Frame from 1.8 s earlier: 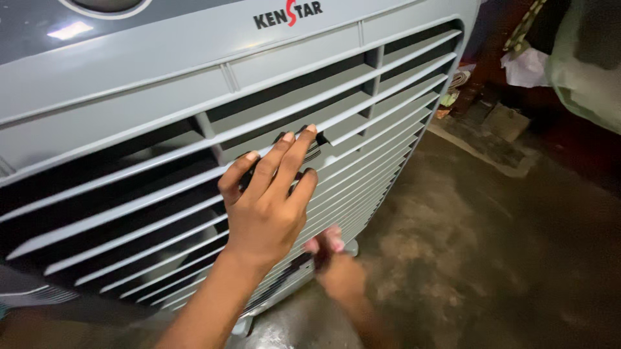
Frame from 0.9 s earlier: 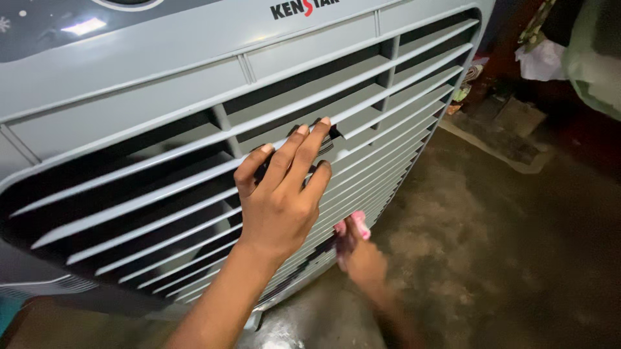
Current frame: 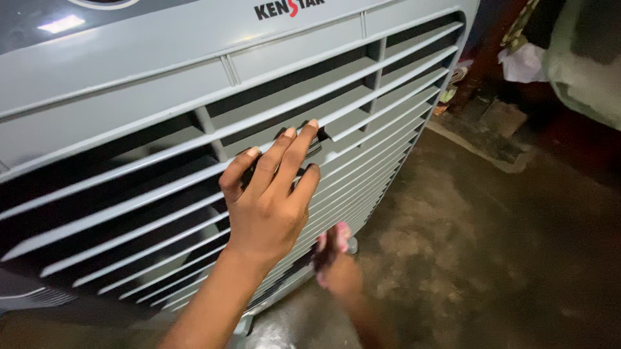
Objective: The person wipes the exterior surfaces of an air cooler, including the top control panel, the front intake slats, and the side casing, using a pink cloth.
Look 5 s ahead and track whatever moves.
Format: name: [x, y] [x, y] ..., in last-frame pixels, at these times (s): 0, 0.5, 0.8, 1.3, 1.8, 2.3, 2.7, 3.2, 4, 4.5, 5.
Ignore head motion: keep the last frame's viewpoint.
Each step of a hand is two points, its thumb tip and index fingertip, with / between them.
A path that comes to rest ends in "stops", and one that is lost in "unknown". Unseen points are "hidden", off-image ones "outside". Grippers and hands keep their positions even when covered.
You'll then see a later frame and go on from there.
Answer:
pink and white patterned cloth: [332, 247] [330, 241] [295, 271] [344, 234] [283, 286] [332, 307] [317, 312] [307, 313] [318, 297] [331, 298] [308, 302]
left hand: [301, 169]/[306, 176] [309, 166]/[308, 178] [309, 173]/[307, 181] [310, 175]/[308, 184] [299, 180]/[308, 184] [313, 239]/[323, 218] [315, 310]/[307, 281] [289, 291]/[300, 296] [300, 313]/[299, 285] [302, 318]/[304, 299] [294, 309]/[305, 289]
right hand: [319, 254]/[325, 236] [328, 249]/[323, 246] [290, 282]/[295, 278] [339, 242]/[339, 232] [277, 298]/[279, 283] [306, 313]/[301, 286] [332, 328]/[326, 293] [363, 321]/[364, 285] [347, 323]/[339, 296] [360, 315]/[347, 296] [374, 296]/[373, 286]

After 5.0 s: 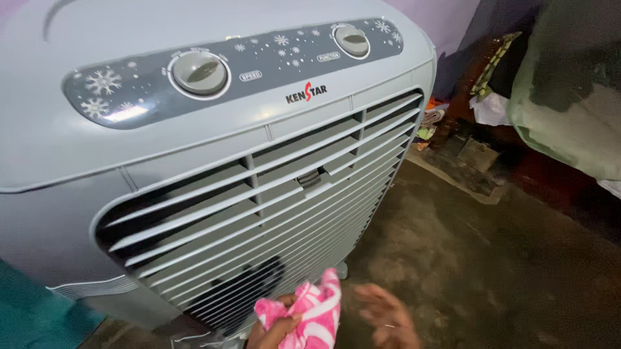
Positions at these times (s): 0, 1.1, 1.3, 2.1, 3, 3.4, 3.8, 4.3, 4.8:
pink and white patterned cloth: [306, 314] [338, 315] [321, 295] [320, 282] [387, 103] [317, 133] [416, 77] [339, 122] [189, 167]
left hand: [294, 320]/[303, 303] [343, 334]/[326, 278] [318, 305]/[305, 269] [317, 289]/[303, 264] [236, 161]/[253, 129] [205, 170]/[255, 127] [205, 169]/[249, 127] [167, 175]/[218, 102] [39, 175]/[85, 107]
right hand: [364, 306]/[363, 298] [362, 303]/[343, 310] [376, 298]/[389, 278] [366, 288]/[399, 264] [374, 138]/[389, 90] [319, 171]/[291, 125] [418, 118]/[412, 66] [321, 160]/[316, 89] [169, 223]/[102, 157]

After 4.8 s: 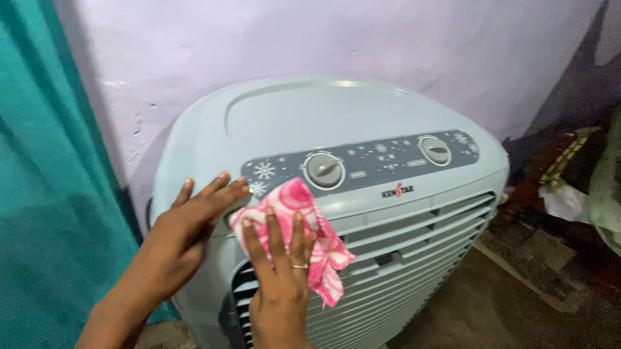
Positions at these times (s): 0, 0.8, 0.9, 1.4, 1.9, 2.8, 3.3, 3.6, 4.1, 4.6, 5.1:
pink and white patterned cloth: [296, 233] [235, 303] [236, 312] [252, 266] [240, 288] [235, 282] [233, 225] [235, 297] [255, 338] [256, 312] [260, 346]
left hand: [208, 225]/[248, 187] [224, 212]/[247, 173] [230, 226]/[247, 190] [236, 216]/[250, 189] [208, 181]/[219, 152] [185, 150]/[178, 108] [167, 141]/[166, 98] [176, 182]/[154, 144] [192, 272]/[163, 235] [218, 327]/[207, 294] outside/[206, 302]
right hand: [272, 272]/[248, 220] [191, 313]/[179, 291] [200, 314]/[185, 294] [231, 293]/[203, 270] [217, 311]/[197, 295] [224, 307]/[195, 297] [204, 243]/[172, 227] [223, 318]/[188, 310] outside [244, 323]/[222, 317] outside

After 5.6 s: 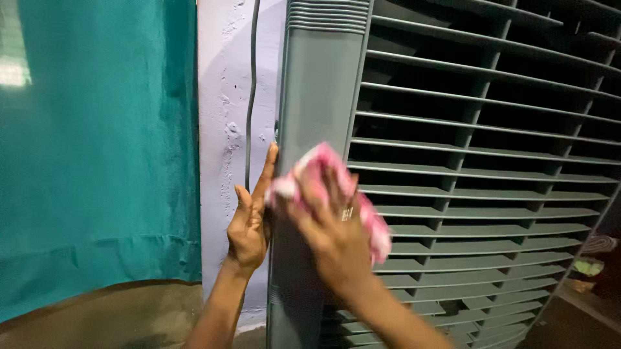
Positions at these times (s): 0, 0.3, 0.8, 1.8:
pink and white patterned cloth: [328, 199] [350, 70] [329, 229] [346, 133]
left hand: [230, 186]/[273, 151] [235, 188]/[275, 152] [238, 188]/[272, 150] [250, 226]/[283, 194]
right hand: [313, 221]/[291, 199] [329, 100]/[301, 48] [304, 256]/[277, 226] [330, 159]/[301, 139]

